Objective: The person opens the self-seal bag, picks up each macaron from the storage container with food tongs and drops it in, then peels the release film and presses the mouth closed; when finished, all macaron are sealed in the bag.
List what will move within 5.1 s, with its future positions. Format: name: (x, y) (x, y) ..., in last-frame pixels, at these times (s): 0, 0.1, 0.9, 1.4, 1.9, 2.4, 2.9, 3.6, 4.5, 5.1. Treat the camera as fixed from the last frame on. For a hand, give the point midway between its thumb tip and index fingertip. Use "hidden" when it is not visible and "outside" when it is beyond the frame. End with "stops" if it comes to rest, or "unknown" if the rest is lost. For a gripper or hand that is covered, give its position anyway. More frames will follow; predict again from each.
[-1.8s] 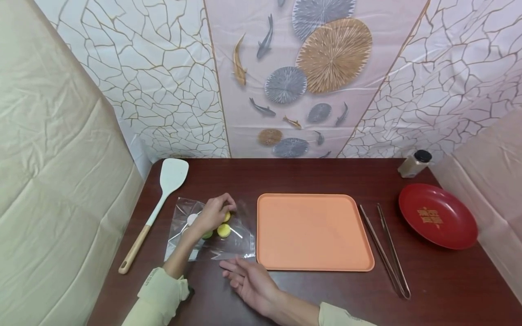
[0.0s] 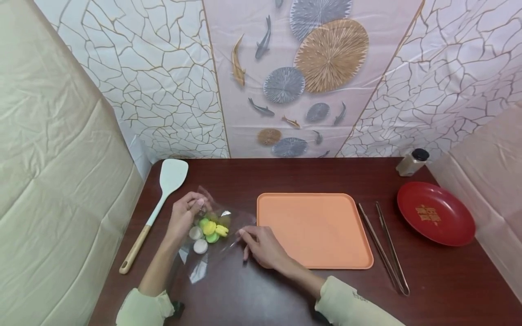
clear self-seal bag of macarons: (210, 237) (211, 237) (222, 223) (222, 220) (223, 219) (223, 220) (219, 226) stops
left hand: (212, 199) (211, 199) (203, 196) (198, 197) (200, 196) (199, 194) (203, 195) (201, 195) (200, 198) (199, 199)
right hand: (242, 234) (245, 230) (254, 209) (255, 205) (258, 207) (257, 189) (204, 194) (202, 192) (199, 194) (196, 193)

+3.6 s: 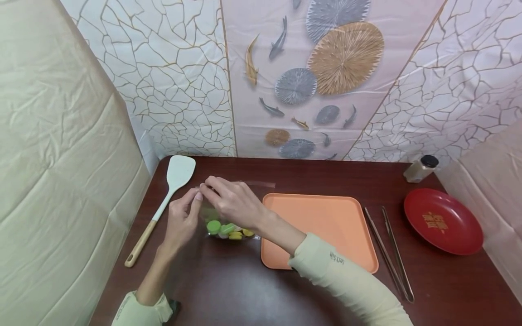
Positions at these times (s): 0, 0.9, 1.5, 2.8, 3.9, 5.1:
clear self-seal bag of macarons: (227, 225) (227, 223) (226, 225) (228, 217) stops
thin release film strip: hidden hidden hidden (236, 188) (278, 169) (379, 230)
right hand: (212, 189) (209, 191) (206, 190) (235, 169) (311, 140) (393, 220)

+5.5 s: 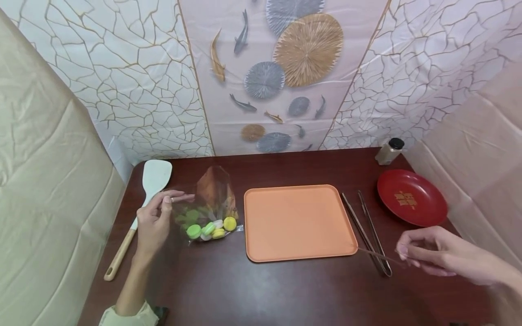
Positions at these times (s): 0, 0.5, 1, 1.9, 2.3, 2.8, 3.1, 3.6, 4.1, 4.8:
thin release film strip: (378, 254) (372, 247) (368, 241) (359, 233) (355, 230) stops
left hand: (184, 193) (184, 194) (186, 194) (186, 193) (186, 193) (183, 195) (182, 196) (182, 201) (184, 205) (192, 198)
right hand: (405, 254) (406, 269) (352, 206) (295, 178) (230, 182) (237, 184) (241, 185) (240, 188) (245, 191) (227, 198)

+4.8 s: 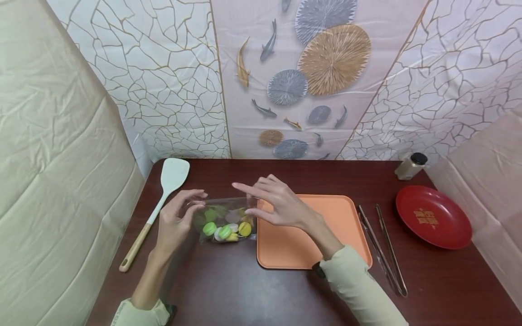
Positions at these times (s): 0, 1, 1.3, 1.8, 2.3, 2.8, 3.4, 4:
clear self-seal bag of macarons: (225, 220) (225, 221) (226, 221) (227, 221) (228, 222) (228, 230) (224, 260) (224, 235)
left hand: (210, 198) (210, 204) (212, 203) (213, 202) (213, 205) (210, 219) (203, 231) (209, 208)
right hand: (244, 201) (238, 207) (253, 205) (265, 206) (267, 211) (271, 226) (266, 241) (258, 202)

